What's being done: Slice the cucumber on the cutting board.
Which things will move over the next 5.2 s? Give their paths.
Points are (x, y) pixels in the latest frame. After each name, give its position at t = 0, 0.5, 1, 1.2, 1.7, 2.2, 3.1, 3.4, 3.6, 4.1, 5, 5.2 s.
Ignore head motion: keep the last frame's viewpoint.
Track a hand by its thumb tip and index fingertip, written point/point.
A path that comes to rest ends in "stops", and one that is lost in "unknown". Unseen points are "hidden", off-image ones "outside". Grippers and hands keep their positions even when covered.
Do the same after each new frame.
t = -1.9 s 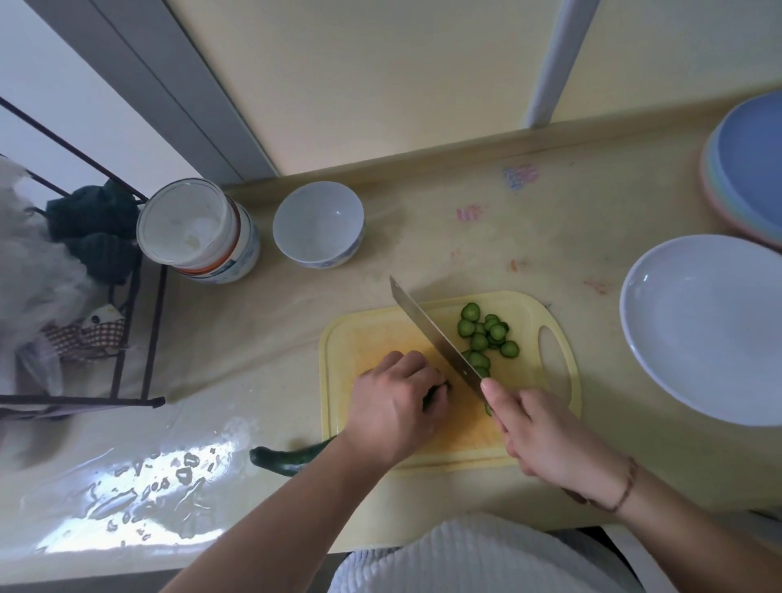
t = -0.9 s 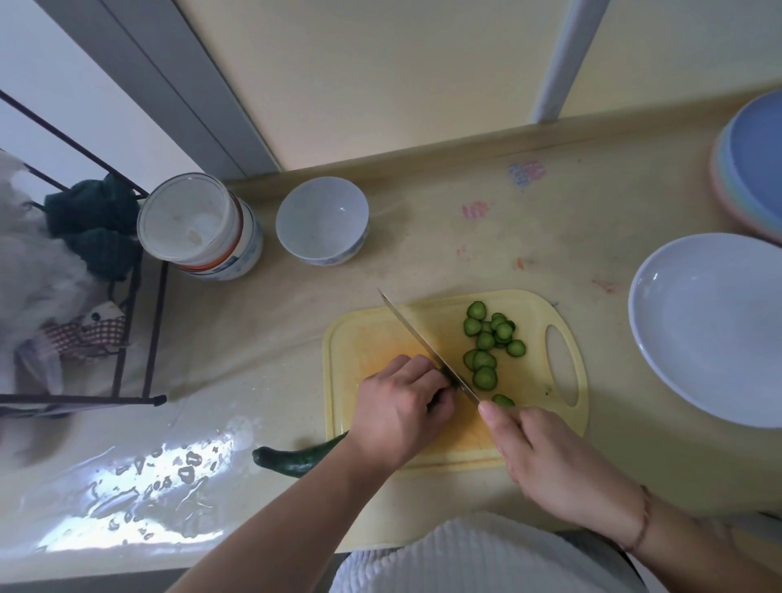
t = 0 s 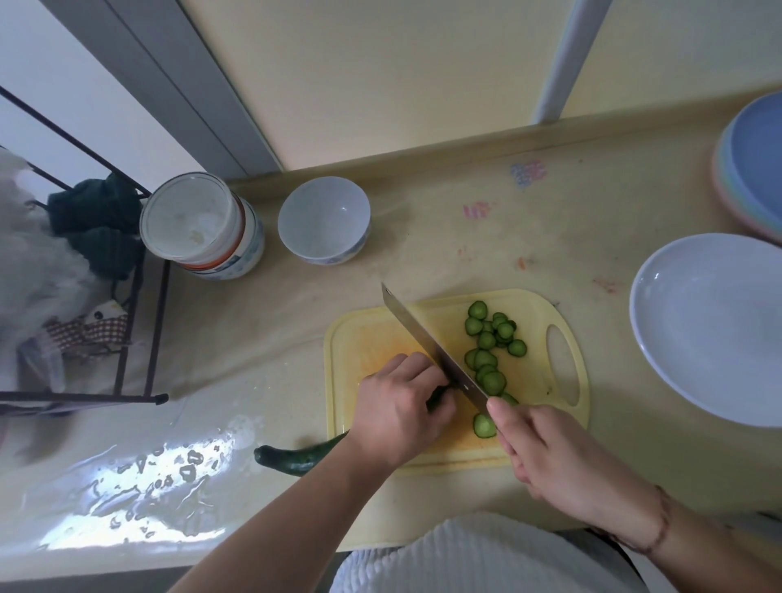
steel kitchen cleaver: (441, 355) (425, 343) (451, 326) (465, 318) (489, 328) (502, 328) (460, 376) (459, 378) (459, 376) (472, 364) (463, 378) (464, 379)
long dark green cucumber: (352, 439) (352, 439) (354, 441) (369, 433) stops
round cucumber slice: (485, 424) (485, 424) (485, 424) (485, 424) (495, 429) (490, 361) hidden hidden hidden hidden hidden hidden
left hand: (446, 386)/(442, 387) (447, 387)/(443, 387) (452, 390)/(447, 386) (474, 416)/(476, 417) (484, 423)/(490, 425) (480, 380)/(494, 369) (483, 334)/(485, 306) (509, 367)/(502, 303) (496, 323)/(486, 293) (438, 404)/(427, 379) (447, 403)/(457, 388) (447, 405)/(457, 389)
right hand: (486, 401)/(526, 451) (466, 380)/(491, 441) (495, 366)/(521, 413) (518, 377)/(559, 406) (542, 389)/(581, 411) (557, 388)/(594, 417) (503, 416)/(527, 407) (501, 412)/(509, 391) (500, 421)/(518, 408) (514, 410)/(538, 461) (517, 442)/(549, 483) (517, 444)/(547, 487)

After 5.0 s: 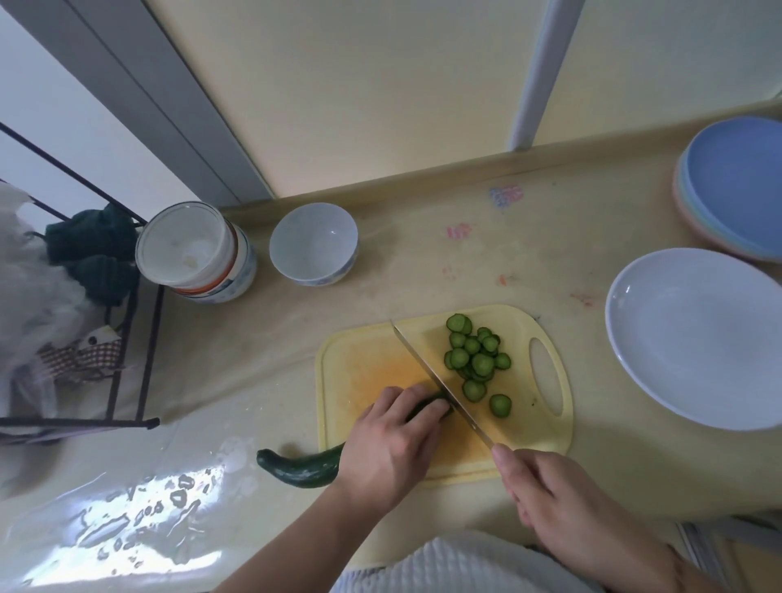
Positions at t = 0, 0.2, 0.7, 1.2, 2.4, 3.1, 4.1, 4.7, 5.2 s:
steel kitchen cleaver: (448, 391) (449, 392) (441, 380) (436, 368) (428, 362) (424, 359) (420, 360) (419, 366) (410, 360)
left hand: (436, 418)/(445, 402) (436, 419)/(444, 403) (434, 416)/(443, 398) (423, 401)/(429, 385) stops
right hand: (499, 450)/(534, 492) (499, 452)/(533, 495) (481, 424)/(506, 483) (479, 413)/(513, 466) (471, 411)/(503, 462) (468, 396)/(496, 448) (461, 399)/(491, 452) (463, 412)/(499, 459) (447, 399)/(478, 452)

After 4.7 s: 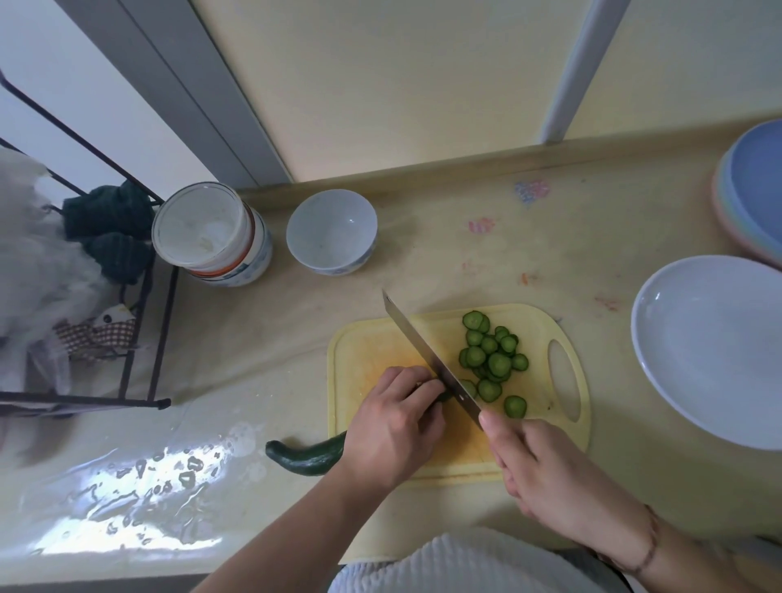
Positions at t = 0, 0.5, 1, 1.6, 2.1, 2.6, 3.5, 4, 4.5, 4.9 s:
right hand: (483, 415)/(516, 464) (464, 400)/(493, 456) (480, 405)/(509, 461) (473, 413)/(502, 467) (480, 399)/(504, 450) (483, 425)/(517, 475) (474, 402)/(503, 461) (467, 408)/(497, 460) (475, 387)/(499, 438) (471, 412)/(500, 467)

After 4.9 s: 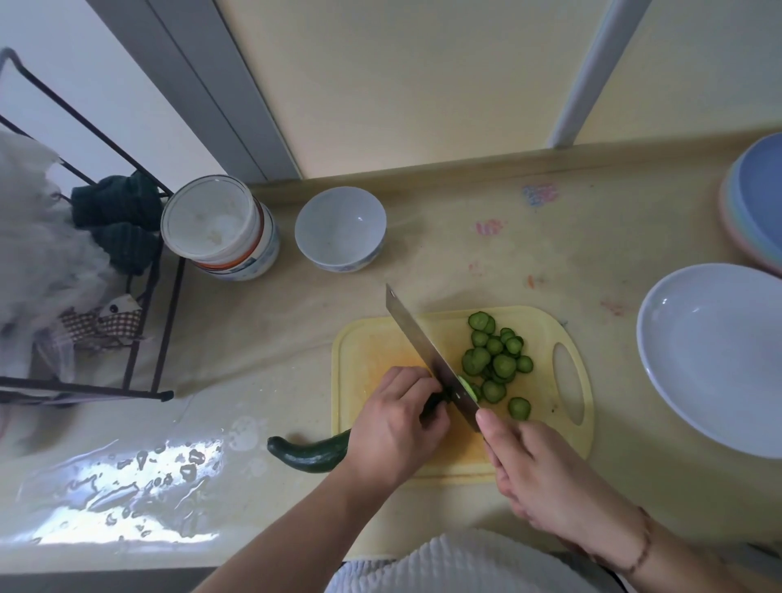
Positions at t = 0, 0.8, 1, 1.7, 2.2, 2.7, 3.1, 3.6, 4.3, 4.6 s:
steel kitchen cleaver: (437, 363) (444, 352) (460, 343) (461, 374) (461, 391) (450, 390) (461, 389) (451, 380) (457, 386) (458, 386)
long dark green cucumber: (357, 439) (359, 438) (361, 442) (428, 468) (428, 468) (428, 468) (428, 468) (367, 443) stops
left hand: (437, 405)/(437, 392) (440, 403)/(439, 393) (440, 403)/(438, 391) (482, 450)/(482, 441) (487, 375)/(464, 369) (505, 374)/(487, 357) (484, 304)/(477, 299) (428, 416)/(433, 389) (437, 417)/(446, 397) (434, 415)/(446, 395)
right hand: (479, 411)/(505, 467) (484, 387)/(506, 439) (498, 381)/(523, 436) (516, 436)/(539, 433) (497, 434)/(524, 418) (486, 436)/(494, 390) (491, 444)/(524, 441) (492, 418)/(515, 467) (503, 441)/(526, 496) (506, 444)/(534, 499)

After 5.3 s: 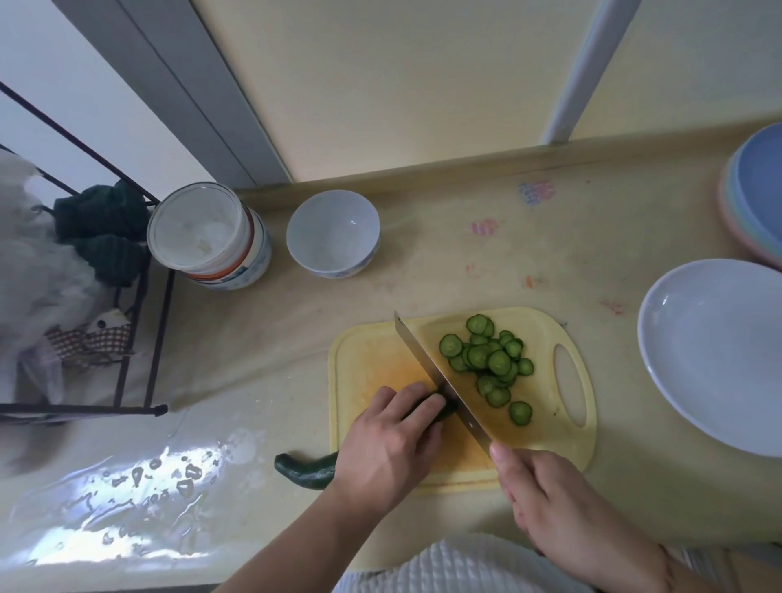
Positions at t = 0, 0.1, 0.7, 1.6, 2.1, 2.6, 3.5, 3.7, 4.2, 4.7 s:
steel kitchen cleaver: (448, 388) (444, 382) (442, 375) (433, 373) (440, 376) (440, 387) (438, 371) (433, 379) (437, 387) (433, 373)
right hand: (497, 442)/(524, 497) (492, 437)/(517, 489) (490, 431)/(518, 481) (471, 423)/(500, 479) (484, 433)/(517, 485) (488, 452)/(517, 500) (480, 420)/(506, 474) (480, 437)/(514, 482) (484, 453)/(515, 500) (476, 411)/(498, 466)

